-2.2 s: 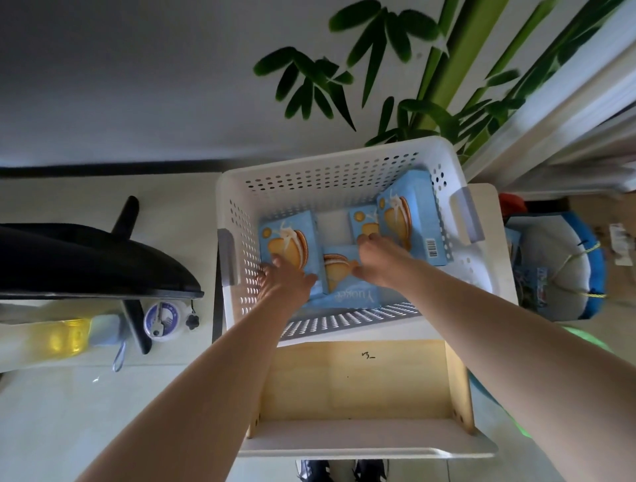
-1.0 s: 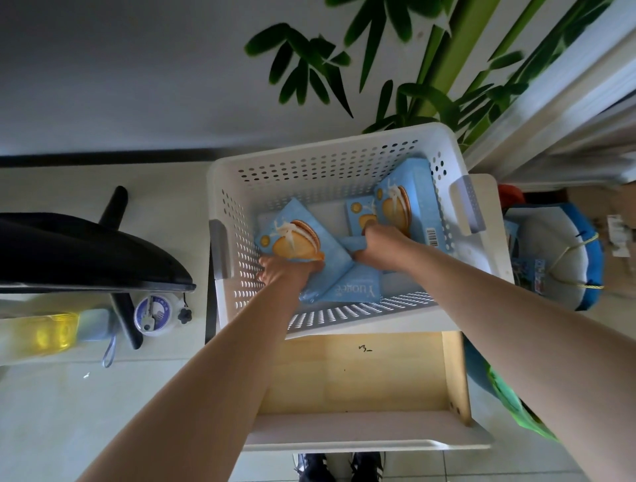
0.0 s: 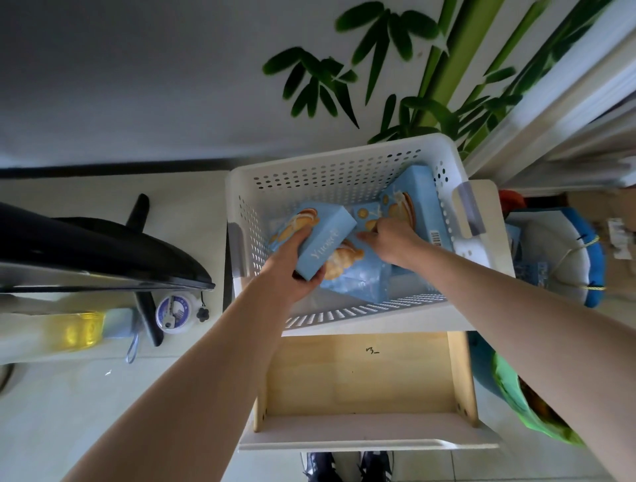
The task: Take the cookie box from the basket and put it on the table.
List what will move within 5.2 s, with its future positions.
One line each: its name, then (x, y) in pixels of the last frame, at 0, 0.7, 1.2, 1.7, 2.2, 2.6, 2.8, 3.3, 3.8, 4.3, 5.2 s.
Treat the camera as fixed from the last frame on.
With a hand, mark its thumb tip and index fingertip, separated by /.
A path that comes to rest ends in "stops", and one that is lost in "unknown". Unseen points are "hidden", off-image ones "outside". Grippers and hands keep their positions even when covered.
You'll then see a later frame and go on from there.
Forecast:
light blue cookie box: (313, 238) (319, 249) (259, 412) hidden hidden hidden hidden hidden hidden hidden hidden
light blue cookie box: (356, 266) (406, 241) (596, 417) hidden hidden hidden hidden hidden hidden hidden hidden
left hand: (317, 226)/(315, 239) (317, 248)/(313, 252) outside/(153, 368) unknown
right hand: (355, 230)/(372, 244) (408, 240)/(421, 233) outside/(611, 421) unknown

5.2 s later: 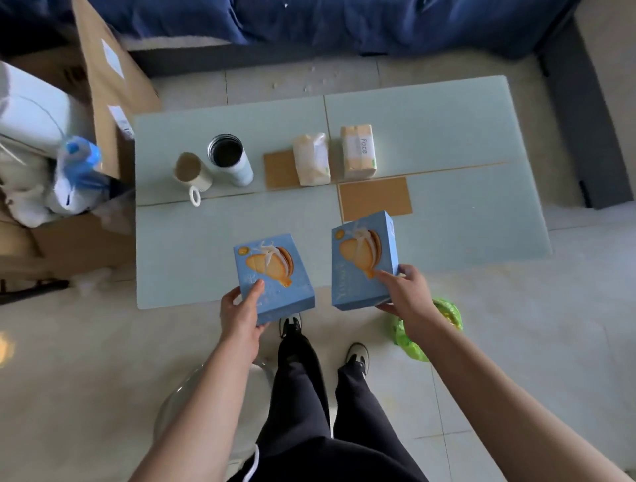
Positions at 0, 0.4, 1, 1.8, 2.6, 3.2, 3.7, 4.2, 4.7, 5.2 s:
light blue cookie box: (273, 277) (234, 243) (245, 221) (247, 224) (248, 225) (248, 225) (248, 225) hidden hidden hidden
light blue cookie box: (364, 260) (309, 232) (286, 216) (288, 219) (289, 221) (289, 221) (289, 221) hidden hidden hidden
left hand: (263, 281)/(250, 284) (226, 244)/(213, 246) (237, 226)/(226, 224) (240, 234)/(230, 236) (248, 230)/(243, 219) (343, 258)/(349, 244) (482, 435)/(488, 412) outside outside outside
right hand: (376, 275)/(384, 270) (319, 241)/(325, 242) (297, 225)/(301, 228) (293, 224)/(311, 229) (325, 239)/(331, 230) (396, 311)/(407, 299) outside outside outside outside

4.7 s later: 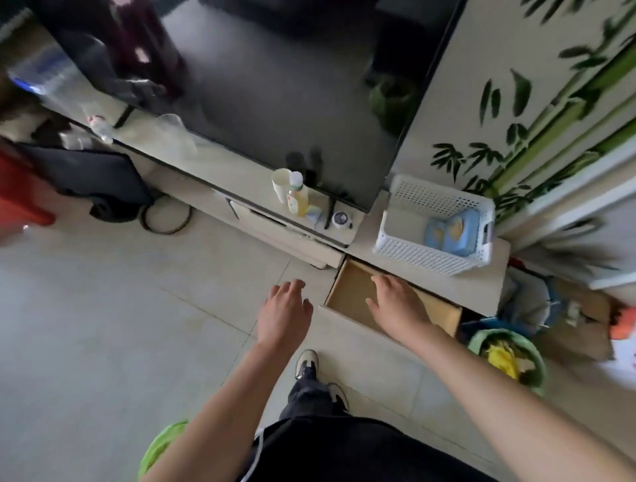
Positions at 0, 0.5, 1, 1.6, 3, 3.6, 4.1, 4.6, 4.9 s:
light blue cookie box: (437, 235) (437, 235) (437, 235) (437, 235) (434, 240) (438, 232) (436, 218) (439, 198) (452, 194)
light blue cookie box: (461, 232) (461, 232) (461, 232) (461, 232) (462, 224) (465, 225) (466, 221) (488, 214) (501, 220)
left hand: (304, 296)/(301, 280) (360, 260)/(360, 251) (431, 242)/(431, 234) (438, 230)/(434, 225) (439, 252)/(424, 255) (439, 239)/(429, 241) (434, 224)/(425, 224) (434, 205)/(427, 206) (442, 201)/(436, 204)
right hand: (368, 295)/(374, 279) (419, 279)/(428, 269) (488, 247)/(494, 241) (479, 232)/(485, 229) (462, 241)/(471, 221) (459, 235)/(476, 222) (465, 228)/(479, 224) (489, 225)/(505, 219) (500, 230)/(518, 226)

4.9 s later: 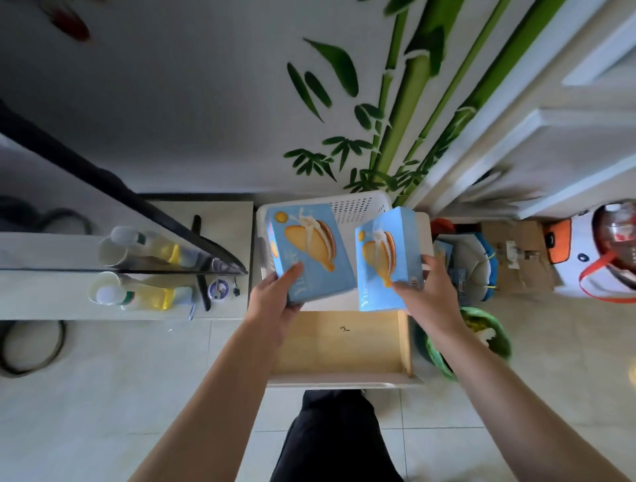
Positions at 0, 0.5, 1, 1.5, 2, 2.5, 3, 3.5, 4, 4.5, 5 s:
light blue cookie box: (312, 252) (304, 311) outside outside outside outside outside outside outside outside outside
light blue cookie box: (389, 259) (393, 303) (377, 391) outside outside outside hidden outside outside outside outside
left hand: (303, 269)/(301, 269) (292, 337)/(288, 333) outside outside outside outside outside outside outside outside outside
right hand: (391, 280)/(412, 258) (407, 327)/(423, 294) (407, 413)/(404, 368) outside outside outside unknown

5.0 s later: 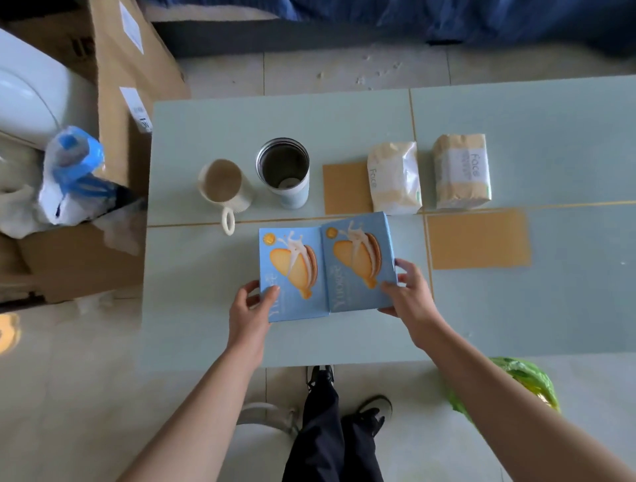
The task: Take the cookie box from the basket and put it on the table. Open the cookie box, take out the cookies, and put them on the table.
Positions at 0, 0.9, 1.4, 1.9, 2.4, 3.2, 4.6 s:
light blue cookie box: (359, 262) (362, 267) (362, 267) (371, 270) (457, 282) (603, 412) (539, 424)
left hand: (277, 286)/(266, 282) (277, 286)/(269, 285) (282, 270)/(264, 247) (369, 234)/(354, 207) (457, 245)/(449, 218) (589, 409)/(587, 399) (534, 439)/(549, 422)
right hand: (386, 287)/(389, 263) (372, 283)/(393, 271) (370, 282)/(393, 267) (383, 282)/(392, 276) (474, 300)/(481, 290) (608, 439)/(600, 426) (518, 422)/(545, 440)

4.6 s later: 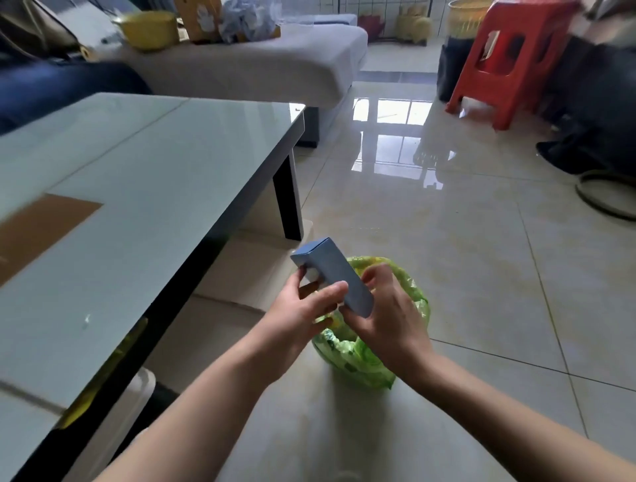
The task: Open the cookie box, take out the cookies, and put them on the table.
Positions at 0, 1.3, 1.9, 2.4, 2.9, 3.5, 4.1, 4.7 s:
light blue cookie box: (334, 276) (321, 333) (330, 342) (317, 367) (317, 383) (322, 370) (320, 367) (328, 358)
left hand: (345, 289)/(330, 262) (268, 315)/(280, 314) (303, 307)/(312, 308) (305, 322)/(313, 325) (312, 330)/(312, 342) (330, 326)/(305, 324) (331, 333)/(319, 327) (329, 343)/(330, 333)
right hand: (338, 303)/(363, 278) (345, 318)/(344, 327) (330, 329)/(319, 333) (328, 317)/(323, 326) (326, 341)/(322, 349) (330, 338)/(329, 339) (336, 338)/(328, 341) (330, 346)/(331, 358)

